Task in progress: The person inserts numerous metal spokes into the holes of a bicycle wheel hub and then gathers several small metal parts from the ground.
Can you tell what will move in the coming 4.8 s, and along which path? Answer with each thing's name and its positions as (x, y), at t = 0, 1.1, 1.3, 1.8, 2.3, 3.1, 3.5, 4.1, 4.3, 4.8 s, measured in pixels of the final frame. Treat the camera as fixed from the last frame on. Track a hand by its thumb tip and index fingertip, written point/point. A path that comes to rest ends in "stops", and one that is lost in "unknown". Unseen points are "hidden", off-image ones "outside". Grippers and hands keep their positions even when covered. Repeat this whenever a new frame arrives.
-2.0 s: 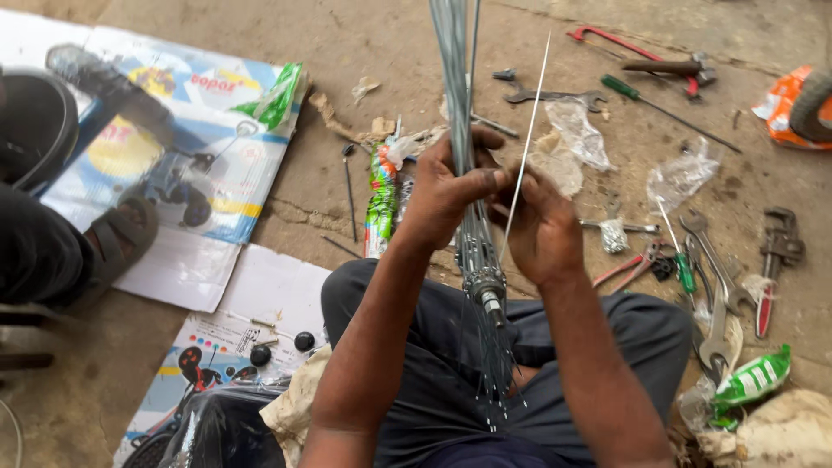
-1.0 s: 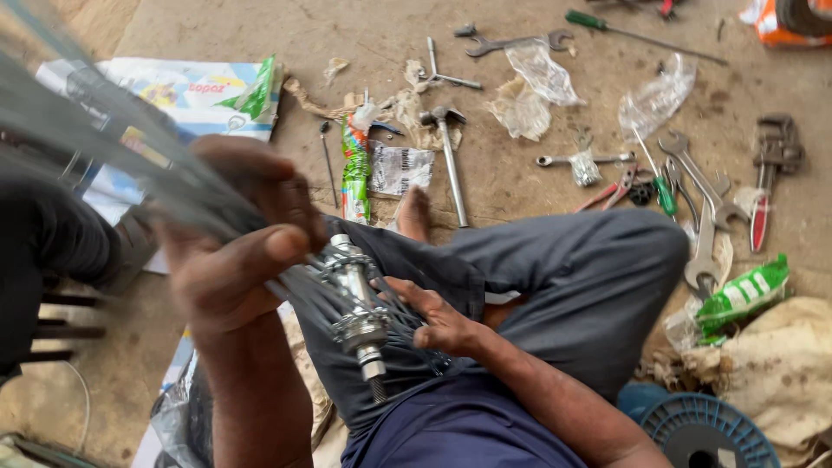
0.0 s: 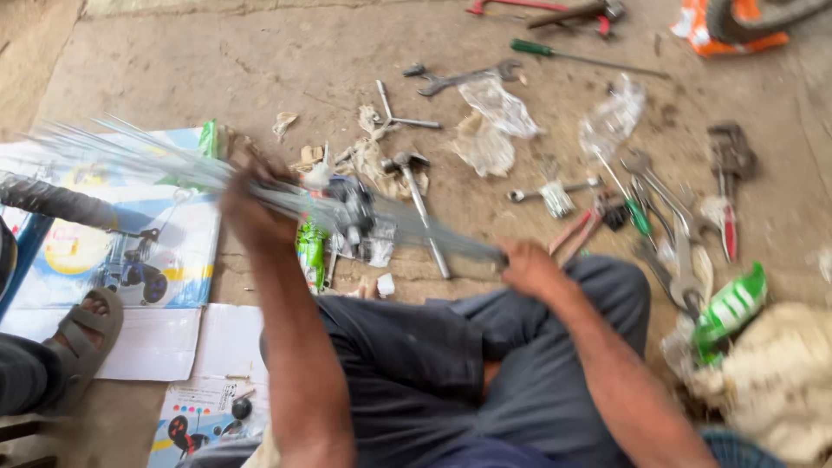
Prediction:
wheel hub with metal spokes: (354, 214) (428, 313) (424, 307) (406, 298) (399, 306) (379, 222) (372, 212) (384, 197) stops
steel-handled claw hammer: (420, 208) (420, 208) (427, 169) (347, 201) (245, 259) stops
small clear packet of spoke nipples: (556, 198) (556, 198) (556, 198) (556, 198) (556, 198) (556, 198) (556, 198) (553, 199) (518, 198) (448, 244)
left hand: (249, 162)/(250, 155) (374, 188)/(391, 170) (362, 185)/(381, 167) (352, 186)/(372, 163) (316, 182)/(324, 169) (269, 206)/(260, 216) (277, 201)/(274, 211) (376, 236)/(372, 225) (446, 251)/(442, 245) (452, 241)/(453, 242)
right hand: (502, 270)/(496, 250) (506, 255)/(513, 241) (437, 233)/(446, 225) (432, 265)/(428, 278) (495, 298)/(477, 300) (464, 261)/(463, 234) (467, 233)/(474, 197) (555, 210)/(566, 185) (516, 210)/(531, 187) (573, 265)/(564, 237)

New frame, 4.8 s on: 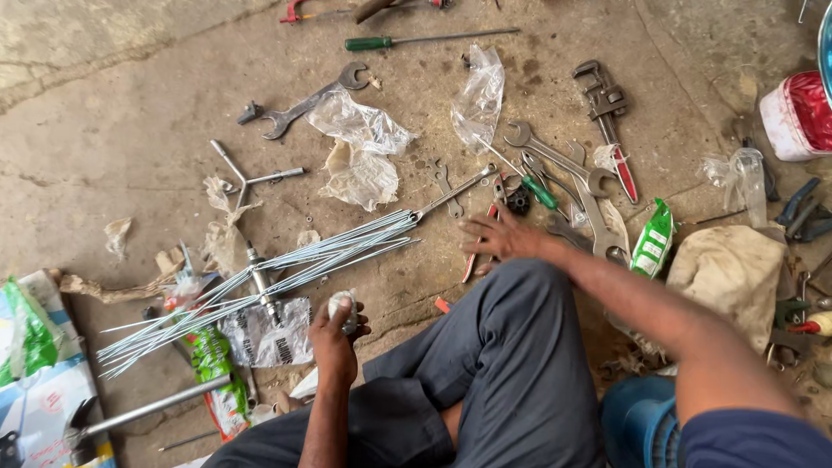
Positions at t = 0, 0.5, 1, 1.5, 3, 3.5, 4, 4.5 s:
small clear packet of spoke nipples: (342, 309) (353, 307) (351, 305) (350, 310) (350, 316) (364, 312) (366, 309) (360, 319)
short green-handled screwdriver: (526, 181) (574, 153) (583, 112) (577, 122) (364, 300) (419, 281) (563, 209) (531, 229)
red-handled pliers: (484, 234) (554, 209) (561, 158) stops
slim ring spanner: (454, 194) (454, 194) (444, 193) (507, 130) stops
silver open-ended wrench: (559, 156) (577, 125) (588, 126) stops
left hand: (345, 304)/(349, 300) (356, 308)/(358, 300) (354, 299)/(358, 294) (346, 298)/(358, 304) (328, 293)/(351, 296) (351, 295)/(369, 297) (361, 298)/(368, 288) (349, 304)/(357, 304)
right hand: (479, 264)/(460, 238) (558, 195)/(548, 189) (444, 209)/(438, 195) (592, 153)/(600, 138) (350, 301)/(350, 290) (391, 241)/(395, 253) (554, 208)/(562, 198) (364, 306)/(357, 299)

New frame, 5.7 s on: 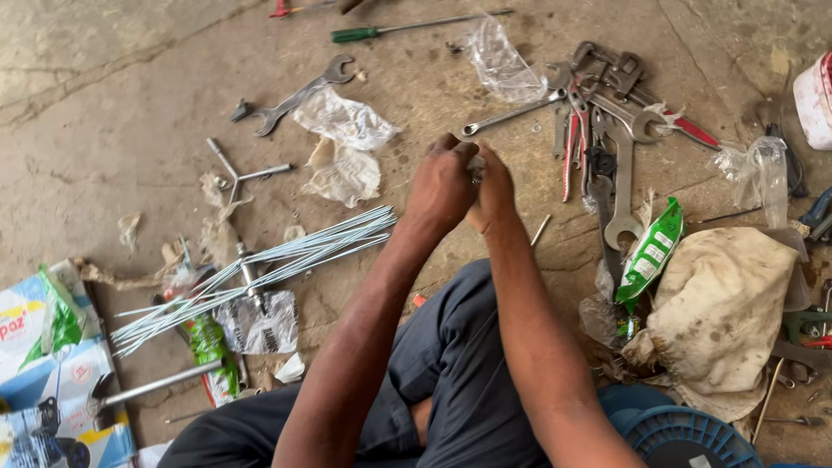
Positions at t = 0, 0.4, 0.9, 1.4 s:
small clear packet of spoke nipples: (474, 165) (485, 178) (474, 190) (461, 200)
left hand: (470, 171)/(475, 153) (484, 175)/(488, 155) (477, 195)/(469, 179) (465, 205)/(451, 196)
right hand: (479, 145)/(464, 148) (486, 151)/(470, 151) (484, 166)/(477, 172) (511, 172)/(506, 165)

